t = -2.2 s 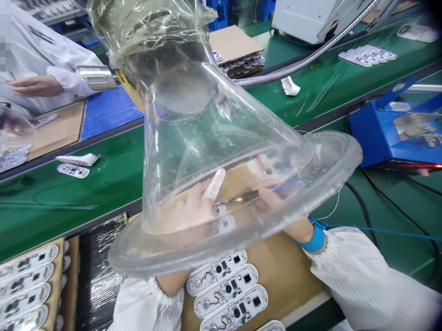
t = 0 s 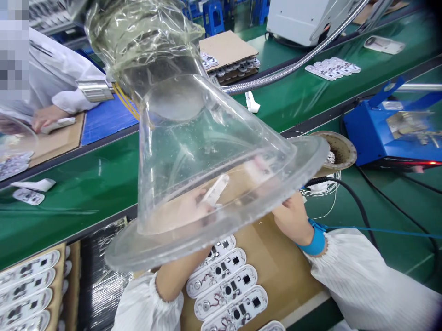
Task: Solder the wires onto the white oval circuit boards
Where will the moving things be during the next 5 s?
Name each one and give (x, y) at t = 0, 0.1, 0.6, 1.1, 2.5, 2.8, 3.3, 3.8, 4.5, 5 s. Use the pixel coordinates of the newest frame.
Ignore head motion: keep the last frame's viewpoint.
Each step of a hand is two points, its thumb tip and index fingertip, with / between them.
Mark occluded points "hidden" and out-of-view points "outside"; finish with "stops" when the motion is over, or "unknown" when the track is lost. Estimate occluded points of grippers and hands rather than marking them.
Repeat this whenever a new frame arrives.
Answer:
right hand: (259, 194)/(255, 199) (259, 194)/(254, 198) (261, 191)/(257, 196) (267, 189)/(267, 203) (258, 195)/(254, 199) (258, 196)/(254, 199) (261, 194)/(257, 198) (261, 194)/(256, 199) (262, 193)/(266, 210) (271, 188)/(267, 195)

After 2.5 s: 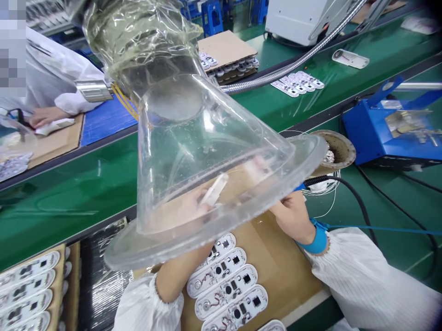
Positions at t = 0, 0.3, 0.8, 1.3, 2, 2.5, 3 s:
right hand: (257, 195)/(254, 198) (258, 196)/(254, 199) (260, 194)/(256, 198) (261, 194)/(256, 198) (262, 193)/(265, 209) (270, 187)/(266, 194) (273, 185)/(267, 189)

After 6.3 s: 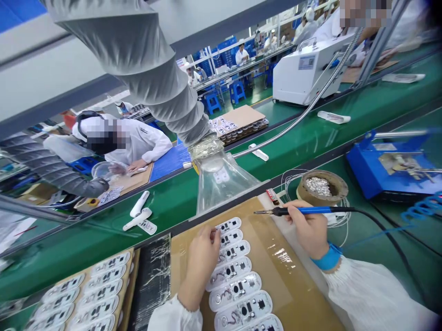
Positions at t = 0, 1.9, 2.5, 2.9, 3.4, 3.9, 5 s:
blue soldering iron: (301, 211) (304, 209) (302, 213) (273, 223) (282, 216) (288, 210) (279, 213)
white oval circuit board: (225, 239) (235, 250) stops
white plastic cover piece: hidden hidden (210, 260) (231, 240) (254, 233) (241, 219) hidden
left hand: (216, 231)/(219, 234) (209, 185)/(205, 183) (196, 247)/(201, 246) (214, 240)/(220, 244) (243, 239)/(251, 239) (232, 229)/(234, 235) unknown
right hand: (289, 206)/(283, 210) (292, 202)/(285, 206) (291, 207)/(286, 209) (262, 220)/(257, 215) (266, 212)/(262, 202) (273, 208)/(270, 200) (265, 210)/(265, 214)

